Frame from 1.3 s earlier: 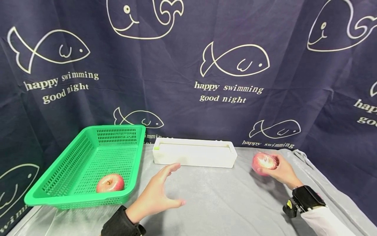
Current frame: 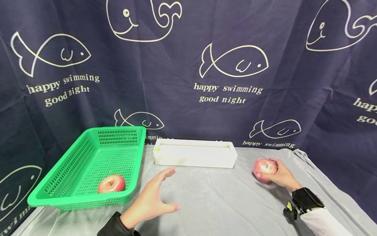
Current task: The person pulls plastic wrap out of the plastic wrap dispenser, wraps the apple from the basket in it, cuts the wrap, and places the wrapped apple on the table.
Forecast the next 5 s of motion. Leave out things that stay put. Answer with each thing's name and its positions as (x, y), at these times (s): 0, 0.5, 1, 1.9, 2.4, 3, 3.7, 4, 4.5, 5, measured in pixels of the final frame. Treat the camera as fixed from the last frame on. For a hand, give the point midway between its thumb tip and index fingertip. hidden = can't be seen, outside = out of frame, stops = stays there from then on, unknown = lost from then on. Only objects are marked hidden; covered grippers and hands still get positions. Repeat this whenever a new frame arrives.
left hand: (180, 188) (176, 182) (175, 164) (176, 152) (175, 152) (174, 148) (173, 147) (174, 144) (173, 145) (170, 144)
right hand: (269, 168) (267, 160) (248, 155) (224, 155) (223, 157) (221, 155) (222, 149) (222, 148) (224, 147) (226, 146)

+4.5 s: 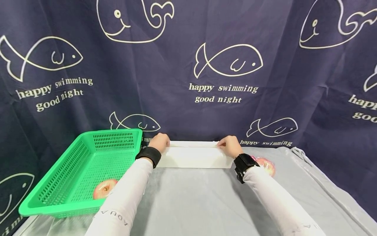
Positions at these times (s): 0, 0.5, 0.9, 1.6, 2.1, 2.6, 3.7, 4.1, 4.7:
clear plastic wrap sheet: hidden hidden (192, 144) (193, 142) (192, 140) (192, 138) (192, 136) stops
left hand: (170, 146) (167, 145) (165, 144) (165, 141) (162, 137) (162, 134) (161, 130) stops
right hand: (222, 147) (224, 146) (224, 145) (226, 142) (227, 139) (228, 136) (230, 130) (231, 129) (235, 129)

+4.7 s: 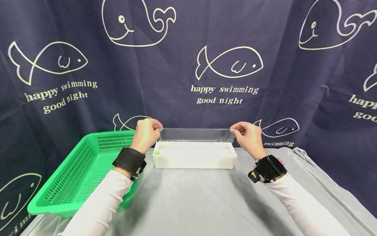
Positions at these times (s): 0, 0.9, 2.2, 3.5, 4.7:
clear plastic wrap sheet: (196, 136) (196, 136) (197, 142) (199, 146) (199, 148)
left hand: (163, 128) (160, 129) (154, 137) (154, 142) (150, 147)
right hand: (236, 129) (239, 128) (246, 135) (254, 140) (259, 144)

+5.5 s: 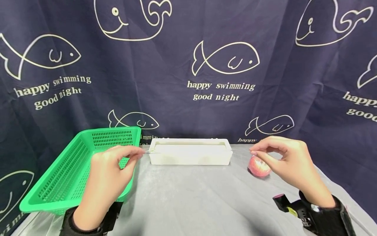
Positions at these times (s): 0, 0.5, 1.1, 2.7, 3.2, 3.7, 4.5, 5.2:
clear plastic wrap sheet: (196, 151) (196, 155) (196, 170) (193, 196) (195, 196) (199, 197) stops
left hand: (145, 153) (143, 161) (143, 188) unknown
right hand: (257, 154) (263, 163) (264, 189) outside outside (237, 204) (229, 146) (228, 148)

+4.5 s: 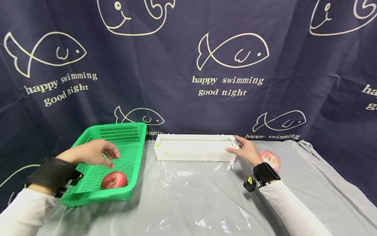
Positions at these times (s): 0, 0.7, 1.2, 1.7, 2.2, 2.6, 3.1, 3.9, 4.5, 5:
red apple: (114, 182) (114, 181) (115, 182) (117, 180) (127, 158) (158, 165) (191, 197) (195, 213) (194, 210) (194, 209)
left hand: (119, 165) (117, 180) (118, 185) (119, 182) (133, 161) (167, 166) (198, 200) (202, 216) stops
right hand: (236, 143) (235, 145) (235, 145) (235, 145) (235, 145) (235, 145) (235, 145) (235, 144) (232, 150) (202, 217)

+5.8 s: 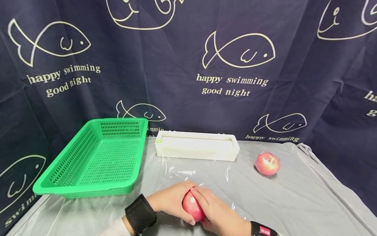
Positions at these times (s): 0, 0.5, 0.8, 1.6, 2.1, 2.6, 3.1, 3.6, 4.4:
red apple: (194, 205) (194, 199) (194, 195) (194, 187) (196, 184) (196, 179) (196, 177) (197, 171) (194, 165)
clear plastic wrap sheet: (199, 181) (195, 179) (196, 176) (197, 178) (197, 179) (194, 173) (198, 170) (199, 163) (196, 159)
left hand: (201, 209) (195, 204) (197, 203) (197, 203) (199, 193) (199, 183) (200, 178) (200, 174) (195, 166)
right hand: (200, 206) (199, 199) (199, 197) (202, 189) (202, 176) (205, 175) (201, 180) (201, 174) (199, 168)

